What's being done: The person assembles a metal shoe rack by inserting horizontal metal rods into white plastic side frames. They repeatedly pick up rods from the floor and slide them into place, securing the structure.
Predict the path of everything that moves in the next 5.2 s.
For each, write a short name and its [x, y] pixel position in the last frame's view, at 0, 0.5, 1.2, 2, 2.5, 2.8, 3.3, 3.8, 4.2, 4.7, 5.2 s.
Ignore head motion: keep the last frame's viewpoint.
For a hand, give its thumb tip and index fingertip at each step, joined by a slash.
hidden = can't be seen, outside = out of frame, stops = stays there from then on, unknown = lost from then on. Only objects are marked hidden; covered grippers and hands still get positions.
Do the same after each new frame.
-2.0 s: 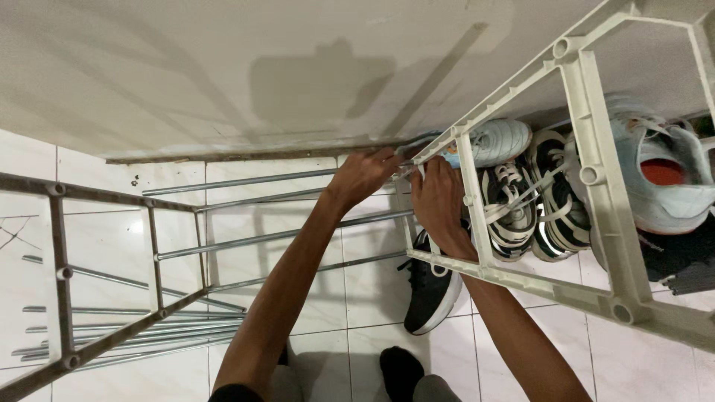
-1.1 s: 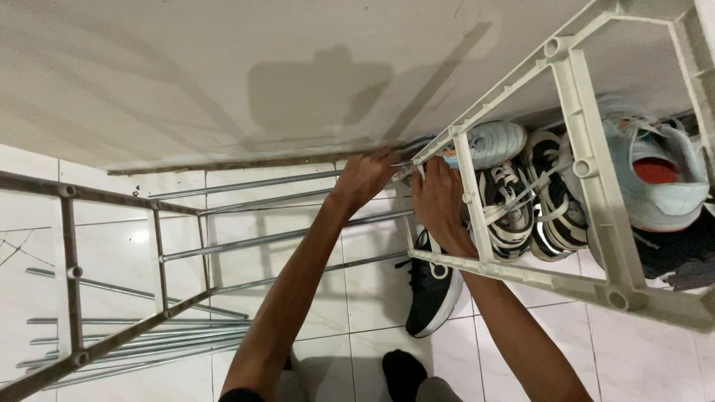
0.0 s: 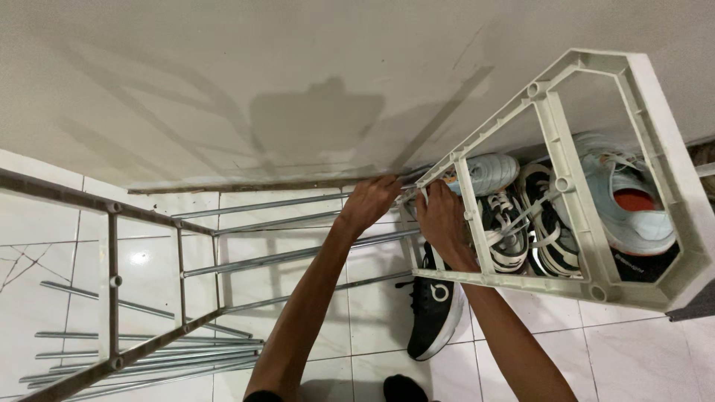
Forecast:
gray metal rod: [294, 201] [293, 200] [293, 208] [292, 199] [304, 181] [294, 188] [298, 218] [288, 305] [332, 323] [240, 344] [142, 366]
white plastic rack side frame: [521, 199] [519, 199] [511, 203] [511, 202] [501, 179] [493, 149] [476, 130] [465, 120] [477, 104] [503, 163] [503, 163]
left hand: [397, 194]/[396, 186] [403, 189]/[400, 184] [403, 192]/[390, 199] [397, 178]/[391, 186] [406, 192]/[413, 183] [406, 205]/[416, 194] [428, 250]/[428, 238] [457, 300]/[454, 285] [397, 317]/[406, 301] [300, 344]/[312, 332] [204, 363]/[206, 350]
right hand: [419, 192]/[427, 190] [420, 192]/[427, 187] [416, 193]/[425, 187] [417, 191]/[425, 188] [425, 190]/[424, 189] [455, 233]/[462, 239] [451, 293]/[456, 282] [483, 306]/[472, 286] [521, 320]/[504, 290] [421, 339]/[406, 329] [286, 344]/[281, 342]

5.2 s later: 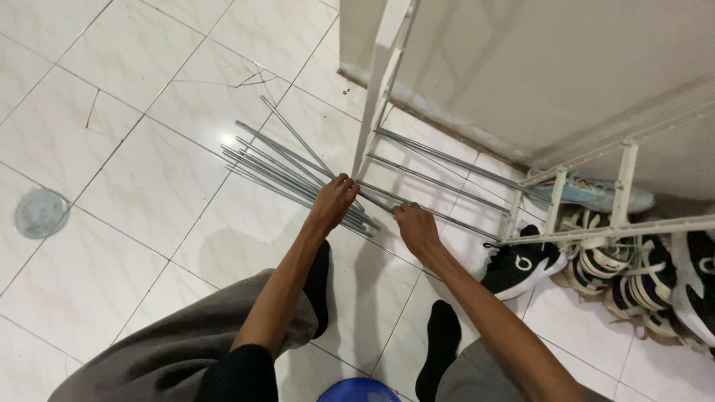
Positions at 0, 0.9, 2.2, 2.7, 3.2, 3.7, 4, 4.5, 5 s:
gray metal rod: [460, 164] [460, 164] [461, 166] [466, 163] [462, 166] [466, 163] [468, 150] [465, 167] [468, 172]
white plastic rack side frame: [385, 61] [385, 61] [382, 56] [378, 51] [377, 53] [370, 46] [352, 38] [368, 38] [375, 84]
left hand: [348, 195]/[355, 187] [333, 211]/[339, 197] [376, 146]/[369, 118] [365, 152]/[372, 117] [372, 144]/[371, 112] [362, 140]/[366, 110] [357, 141]/[361, 109] [366, 137]/[372, 108] [437, 153]/[445, 138]
right hand: [403, 219]/[400, 216] [369, 212]/[368, 213] [392, 139]/[398, 139] [393, 133]/[404, 142] [386, 138]/[386, 133] [385, 128]/[394, 134] [397, 100]/[405, 110] [401, 137]/[409, 134] [484, 172]/[487, 166]

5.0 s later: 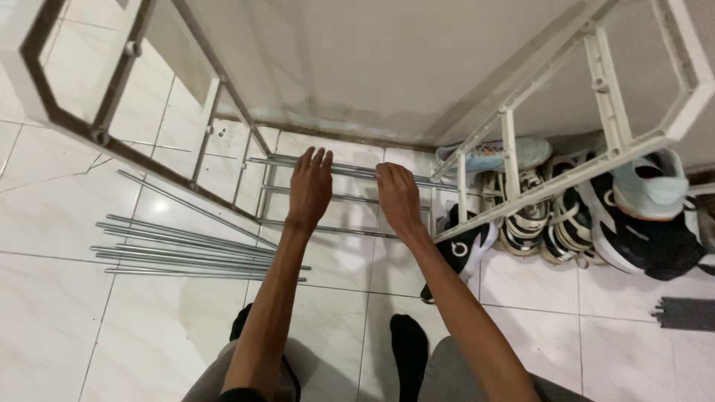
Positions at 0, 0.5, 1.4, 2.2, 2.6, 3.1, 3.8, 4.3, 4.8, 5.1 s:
gray metal rod: [366, 176] [366, 175] [360, 181] [349, 179] [348, 185] [351, 180] [348, 180] [348, 184] [354, 188] [350, 183]
white plastic rack side frame: [559, 116] [544, 130] [541, 143] [515, 143] [516, 145] stops
left hand: [326, 171]/[327, 152] [413, 190]/[415, 177] [420, 189]/[409, 187] [429, 189]/[422, 186] [431, 188]/[418, 191] [428, 193]/[430, 187] [431, 192]/[427, 185] [428, 196]/[434, 188] [437, 193]/[432, 191] [428, 193]/[435, 187]
right hand: [377, 175]/[378, 167] [442, 201]/[458, 176] [437, 208]/[442, 183] [441, 194]/[453, 173] [444, 194]/[450, 169] stops

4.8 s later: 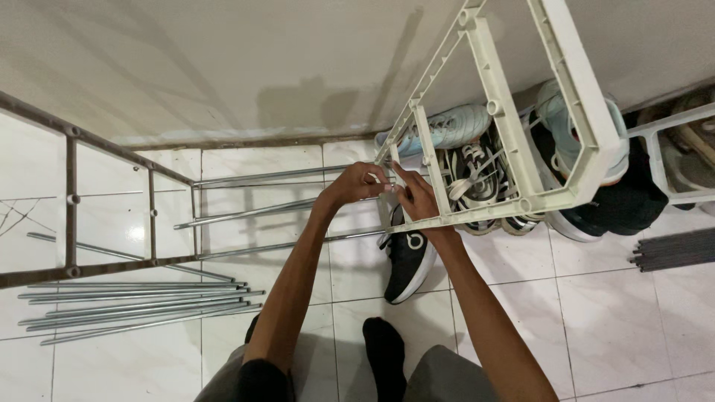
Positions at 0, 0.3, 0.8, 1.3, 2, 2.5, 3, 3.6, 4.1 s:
gray metal rod: [295, 204] [289, 201] [290, 208] [286, 201] [290, 209] [283, 201] [269, 182] [285, 202] [282, 198]

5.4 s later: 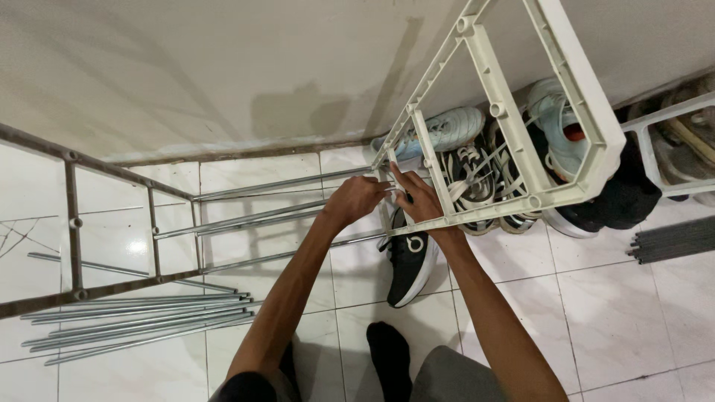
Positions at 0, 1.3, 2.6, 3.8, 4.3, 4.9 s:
gray metal rod: [281, 210] [278, 216] [313, 251] [141, 324] [137, 322] hidden
white plastic rack side frame: [468, 134] [502, 121] [432, 168] stops
white plastic rack side frame: [75, 222] [75, 222] [75, 222] [75, 222] [75, 222] [56, 216]
left hand: [386, 196]/[388, 187] [394, 189]/[390, 186] [332, 250]/[342, 242] [182, 334]/[185, 313] [184, 328]/[181, 307] [200, 286]/[182, 275]
right hand: [399, 196]/[393, 162] [413, 189]/[414, 156] [424, 223]/[412, 229] [228, 309]/[217, 308] [218, 308]/[213, 307] [233, 281]/[227, 266]

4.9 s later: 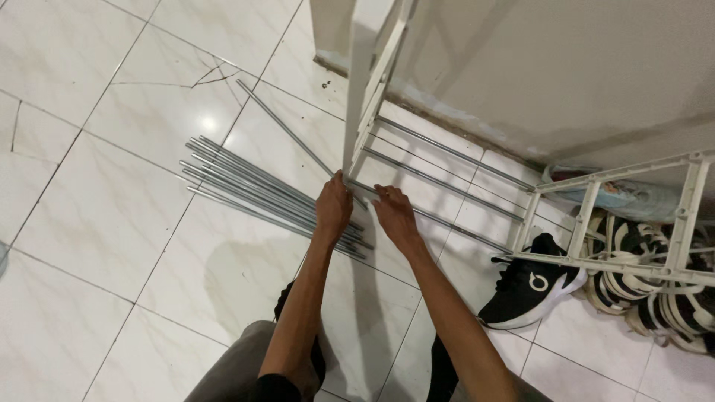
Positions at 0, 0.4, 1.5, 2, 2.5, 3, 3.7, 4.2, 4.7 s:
white plastic rack side frame: [374, 61] [374, 53] [366, 64] [347, 64] [347, 64] [347, 64] [347, 64] [347, 64] [321, 64]
left hand: [347, 190]/[338, 172] [350, 182]/[348, 176] [354, 180]/[350, 174] [399, 199]/[405, 191] [402, 205]/[402, 202] [411, 192]/[416, 181] [413, 177]/[418, 175] [406, 156]/[409, 144] [354, 165]/[358, 135]
right hand: [373, 203]/[376, 187] [365, 195]/[370, 186] [371, 186]/[378, 189] [412, 207]/[419, 202] [414, 206]/[417, 208] [426, 197]/[429, 192] [431, 183]/[432, 181] [411, 177]/[417, 164] [385, 155]/[392, 158]

